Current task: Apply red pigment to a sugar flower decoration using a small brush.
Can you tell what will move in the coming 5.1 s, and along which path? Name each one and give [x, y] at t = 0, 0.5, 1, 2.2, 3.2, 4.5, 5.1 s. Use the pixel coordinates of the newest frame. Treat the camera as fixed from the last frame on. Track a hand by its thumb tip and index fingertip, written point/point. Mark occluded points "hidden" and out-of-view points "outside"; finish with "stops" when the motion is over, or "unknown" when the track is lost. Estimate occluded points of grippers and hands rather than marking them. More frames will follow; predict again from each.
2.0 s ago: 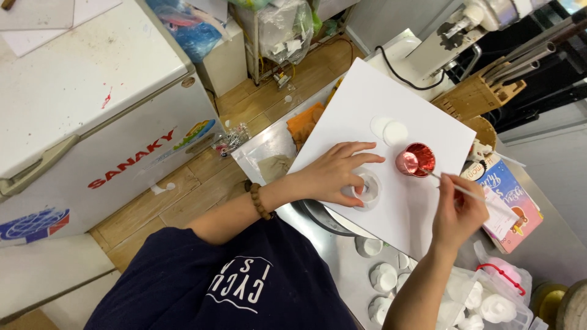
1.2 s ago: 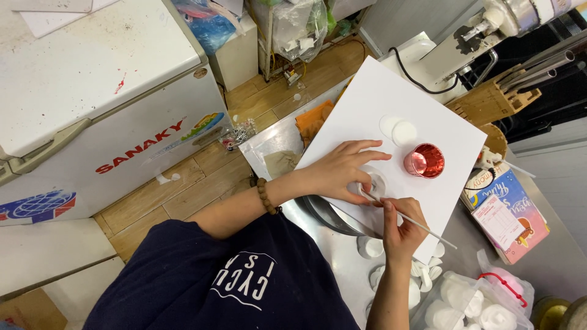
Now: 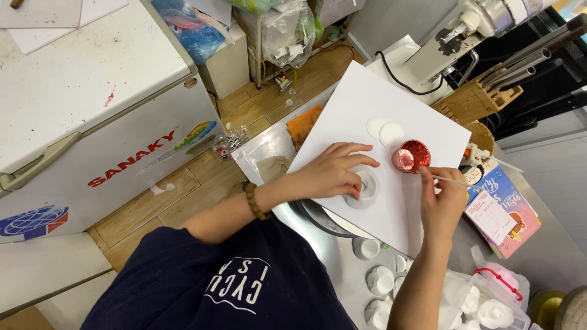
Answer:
small white-handled brush: [453, 182] [384, 212] [407, 228] [378, 200] [373, 214] [425, 191] [430, 203]
red foil cup: [412, 157] [412, 157] [412, 157] [412, 157] [412, 157] [407, 174] [422, 178]
white square board: [379, 158] [379, 158] [379, 158] [379, 158] [379, 158] [384, 173] [387, 174]
white sugar flower in cup former: [361, 187] [354, 187] [356, 186] [356, 183] [356, 182] [354, 174] [352, 172]
round white sugar petal: [376, 128] [374, 125] [372, 122] [357, 178] [359, 177] hidden hidden
left hand: [356, 197]/[351, 192] [381, 141]/[380, 115] [372, 129]/[365, 115] [353, 180]/[349, 166] [349, 200]/[342, 186] [346, 182]/[343, 176] [384, 150]/[376, 141]
right hand: [426, 167]/[429, 170] [365, 206]/[375, 189] [393, 213]/[399, 202] [356, 190]/[374, 178] [360, 194]/[364, 191] [415, 180]/[420, 173] [415, 188]/[430, 182]

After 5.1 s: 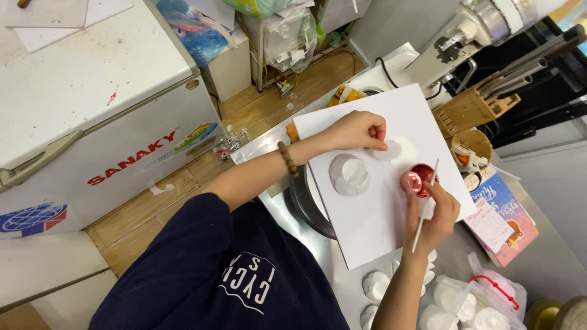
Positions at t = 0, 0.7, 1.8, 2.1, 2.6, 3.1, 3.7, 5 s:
small white-handled brush: [426, 205] [402, 179] [380, 203] [379, 204] [379, 208] [376, 211] [407, 237] [455, 195]
red foil cup: [418, 181] [405, 171] stops
white sugar flower in cup former: [349, 174] [359, 175] [353, 182] [354, 186] [353, 188] [354, 190] [350, 190] [358, 189]
round white sugar petal: [387, 150] [359, 171] [353, 179] [355, 183] [355, 186] [356, 188] hidden hidden
left hand: [381, 153]/[373, 144] [348, 199]/[366, 153] [346, 195]/[342, 188] [347, 199]/[342, 187] [337, 207]/[334, 188] [338, 214]/[345, 203] [342, 204]/[336, 198] [366, 206]/[348, 200]
right hand: [411, 191]/[426, 185] [372, 177]/[394, 175] [356, 196]/[371, 205] [356, 199]/[373, 208] [357, 205]/[372, 211] [354, 207]/[371, 215] [412, 227]/[395, 202] [433, 179]/[436, 181]

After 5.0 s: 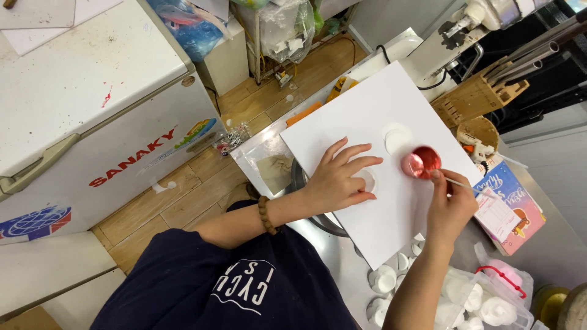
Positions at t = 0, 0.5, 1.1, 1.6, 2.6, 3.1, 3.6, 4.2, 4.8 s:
small white-handled brush: [463, 187] [402, 219] [408, 221] [401, 217] [478, 203] [402, 203] [407, 202] [435, 203] [460, 177]
left hand: [371, 200]/[353, 195] [358, 199]/[348, 188] [355, 193]/[348, 187] [353, 195]/[347, 187] [347, 190]/[342, 182] [345, 192]/[343, 184] [347, 192]/[343, 183] [345, 193]/[343, 184] [366, 188]/[358, 175]
right hand: [440, 171]/[443, 173] [382, 203]/[383, 203] [389, 205]/[392, 205] [378, 200]/[378, 199] [456, 183]/[450, 190] [381, 190]/[377, 190] [384, 191]/[380, 192] [408, 189]/[402, 194] [436, 163]/[436, 168]

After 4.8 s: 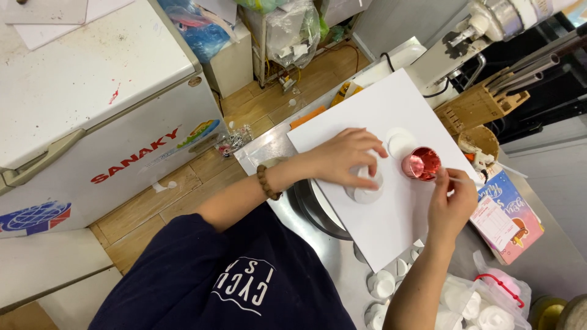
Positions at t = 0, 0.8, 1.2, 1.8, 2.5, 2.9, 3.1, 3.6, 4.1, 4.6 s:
small white-handled brush: [463, 182] [451, 193] [430, 198] [401, 198] [397, 202] [392, 219] [394, 219] [399, 219] [448, 237] [489, 239]
red foil cup: [422, 164] [439, 180] stops
white sugar flower in cup former: [364, 183] [368, 182] [368, 182] [367, 186] [370, 181] [370, 184] [371, 183] [373, 185] [367, 186] [363, 196]
round white sugar petal: [401, 146] [399, 150] [395, 143] [376, 181] [377, 178] [377, 179] [377, 178] [381, 181] hidden hidden
left hand: [371, 190]/[363, 177] [399, 150]/[394, 137] [390, 147]/[390, 134] [374, 185]/[364, 175] [364, 195]/[364, 185] [363, 188]/[362, 184] [364, 197]/[360, 189] [367, 198]/[368, 190] [359, 203]/[351, 191] [358, 213]/[353, 198]
right hand: [440, 168]/[440, 173] [418, 182]/[455, 175] [404, 183]/[430, 179] [372, 188]/[399, 180] [371, 190]/[394, 182] [372, 199]/[385, 200] [372, 201]/[387, 201] [378, 200]/[389, 200] [419, 216]/[417, 209] [444, 203]/[448, 205]

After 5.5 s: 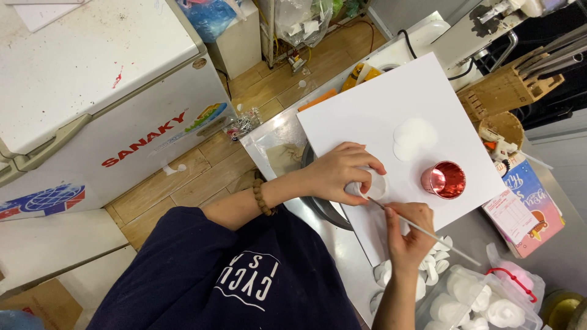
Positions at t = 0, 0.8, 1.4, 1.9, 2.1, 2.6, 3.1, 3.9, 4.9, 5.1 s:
small white-handled brush: [424, 231] [431, 219] [434, 216] [484, 200] [479, 222] [448, 206] [453, 220] [451, 211] [411, 206] [406, 209]
round white sugar petal: [406, 148] [406, 148] [406, 148] [406, 148] [406, 148] [406, 148] [406, 142] [406, 132] [367, 183] [365, 182]
left hand: [363, 203]/[353, 190] [363, 196]/[358, 190] [361, 195]/[356, 190] [377, 170]/[377, 164] [415, 147]/[414, 130] [394, 143]/[399, 125] [409, 143]/[407, 119] [405, 140]/[405, 117] [354, 205]/[384, 159] [353, 203]/[385, 163]
right hand: [388, 208]/[391, 207] [395, 201]/[393, 199] [397, 198]/[399, 197] [447, 183]/[450, 189] [464, 193]/[467, 186] [422, 185]/[458, 175] [457, 199]/[454, 184] [438, 183]/[447, 178] [382, 187]/[399, 186] [379, 185]/[394, 185]

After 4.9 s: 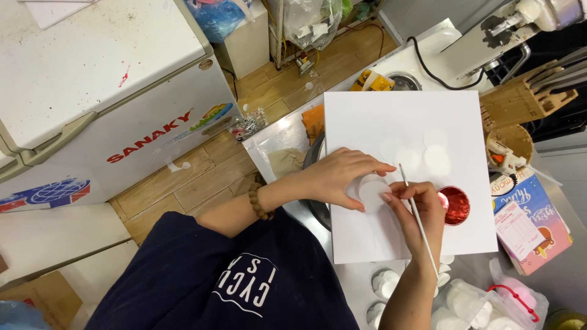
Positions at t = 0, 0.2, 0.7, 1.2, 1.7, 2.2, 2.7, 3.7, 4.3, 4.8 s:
small white-handled brush: [417, 218] [412, 221] [402, 225] [388, 241] [392, 243] [494, 229] [443, 253] [480, 261] [443, 242] [435, 231]
left hand: [359, 213]/[392, 169] [358, 211]/[392, 172] [369, 205]/[385, 178] [363, 212]/[354, 197] [360, 212]/[355, 198] [364, 208]/[357, 199] [371, 213]/[368, 204] [362, 209]/[357, 203] [366, 206]/[360, 199] [367, 204]/[359, 198]
right hand: [388, 196]/[405, 197] [385, 194]/[400, 195] [383, 199]/[403, 207] [377, 214]/[384, 218] [375, 213]/[387, 222] [493, 210]/[468, 210] [423, 224]/[417, 225] [457, 219]/[444, 222] [425, 215]/[410, 218] [412, 207]/[401, 212]

